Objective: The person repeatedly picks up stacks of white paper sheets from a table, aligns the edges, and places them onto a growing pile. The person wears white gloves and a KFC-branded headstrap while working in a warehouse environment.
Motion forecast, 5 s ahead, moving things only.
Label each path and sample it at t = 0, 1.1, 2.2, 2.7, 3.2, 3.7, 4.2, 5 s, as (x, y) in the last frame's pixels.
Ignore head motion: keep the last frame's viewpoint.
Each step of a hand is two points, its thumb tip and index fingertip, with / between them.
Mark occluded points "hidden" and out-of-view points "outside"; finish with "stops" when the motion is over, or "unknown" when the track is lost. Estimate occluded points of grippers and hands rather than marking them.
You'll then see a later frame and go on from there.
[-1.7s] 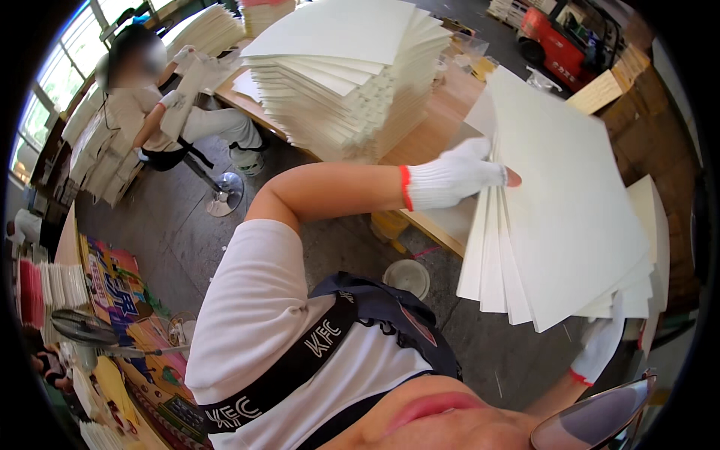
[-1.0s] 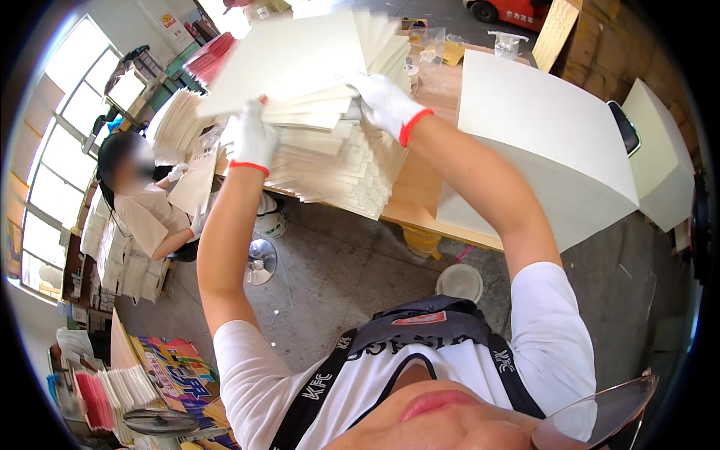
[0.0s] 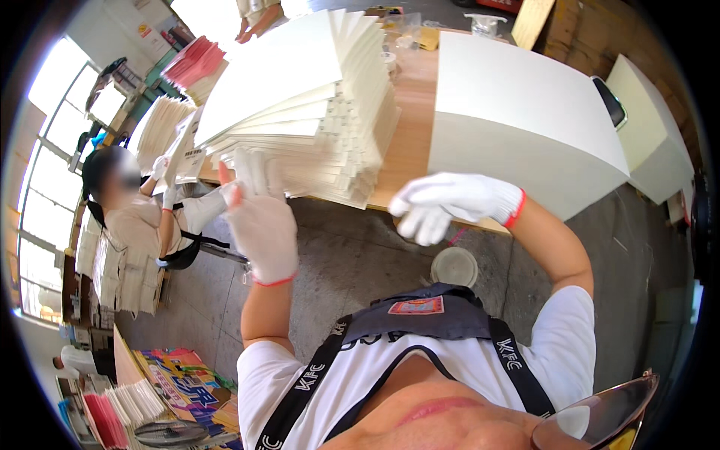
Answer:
left hand: (245, 182)/(240, 156) (594, 138)/(598, 134) (601, 134)/(610, 125) (605, 142)/(603, 132) (605, 150)/(603, 133) (607, 141)/(607, 135) (602, 151)/(613, 140) (600, 142)/(605, 134)
right hand: (410, 190)/(396, 207) (628, 138)/(625, 143) (636, 142)/(624, 152) (636, 144)/(624, 150) (636, 144)/(625, 153) (634, 143)/(625, 150) (634, 145)/(626, 150) (629, 140)/(620, 152)

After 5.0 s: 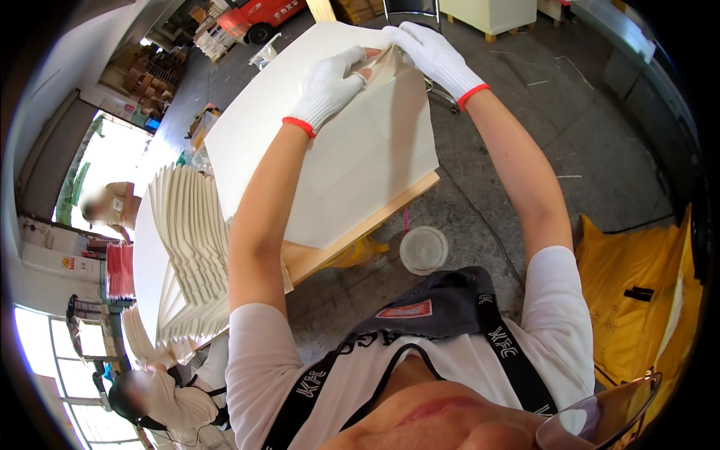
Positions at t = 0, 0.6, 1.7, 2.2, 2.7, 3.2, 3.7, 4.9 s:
left hand: (369, 69)/(372, 54) (372, 66)/(376, 50) (383, 73)/(380, 56) (372, 69)/(377, 58) (383, 76)/(377, 59) (372, 80)/(378, 56) (374, 72)/(375, 57) (373, 71)/(375, 61)
right hand: (389, 31)/(403, 47) (400, 31)/(410, 49) (400, 33)/(409, 49) (394, 35)/(404, 47) (398, 34)/(405, 46) (398, 62)/(422, 63) (394, 34)/(398, 45) (397, 36)/(409, 54)

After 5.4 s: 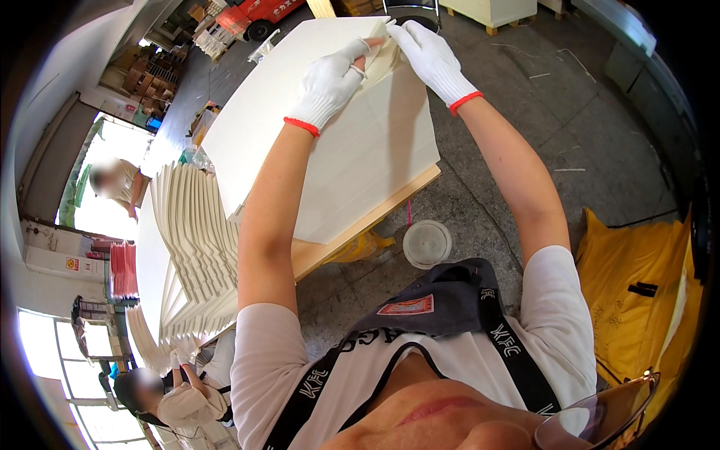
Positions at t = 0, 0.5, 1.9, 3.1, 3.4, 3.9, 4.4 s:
left hand: (366, 61)/(373, 51) (375, 77)/(379, 53) (369, 64)/(369, 48) (377, 68)/(377, 54) (371, 66)/(373, 55) (383, 74)/(378, 56) (368, 75)/(381, 46)
right hand: (391, 28)/(406, 47) (395, 27)/(407, 44) (392, 30)/(400, 44) (392, 33)/(401, 44) (391, 35)/(402, 45) (396, 34)/(403, 46) (402, 14)/(392, 22)

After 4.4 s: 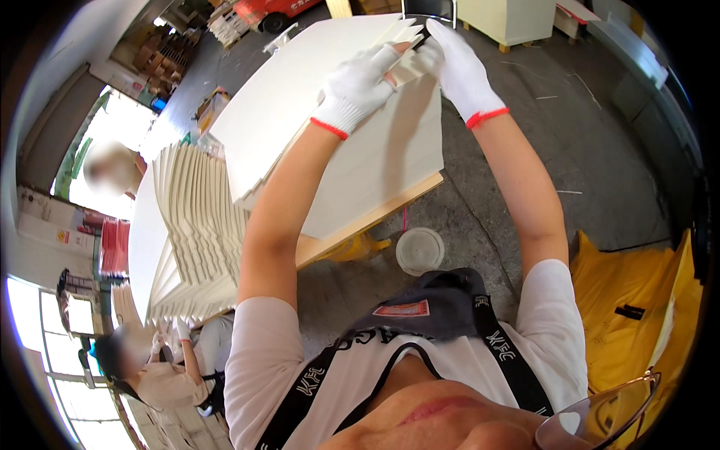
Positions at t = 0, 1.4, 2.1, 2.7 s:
bundle of white paper sheets: (292, 96) (240, 195) (137, 240) (135, 255)
left hand: (391, 75)/(406, 50) (206, 275)/(202, 256) (135, 277)/(137, 271) (143, 323)/(143, 310)
right hand: (430, 22)/(418, 28) (311, 81)/(313, 76) (148, 216)/(155, 217) (168, 226)/(174, 229)

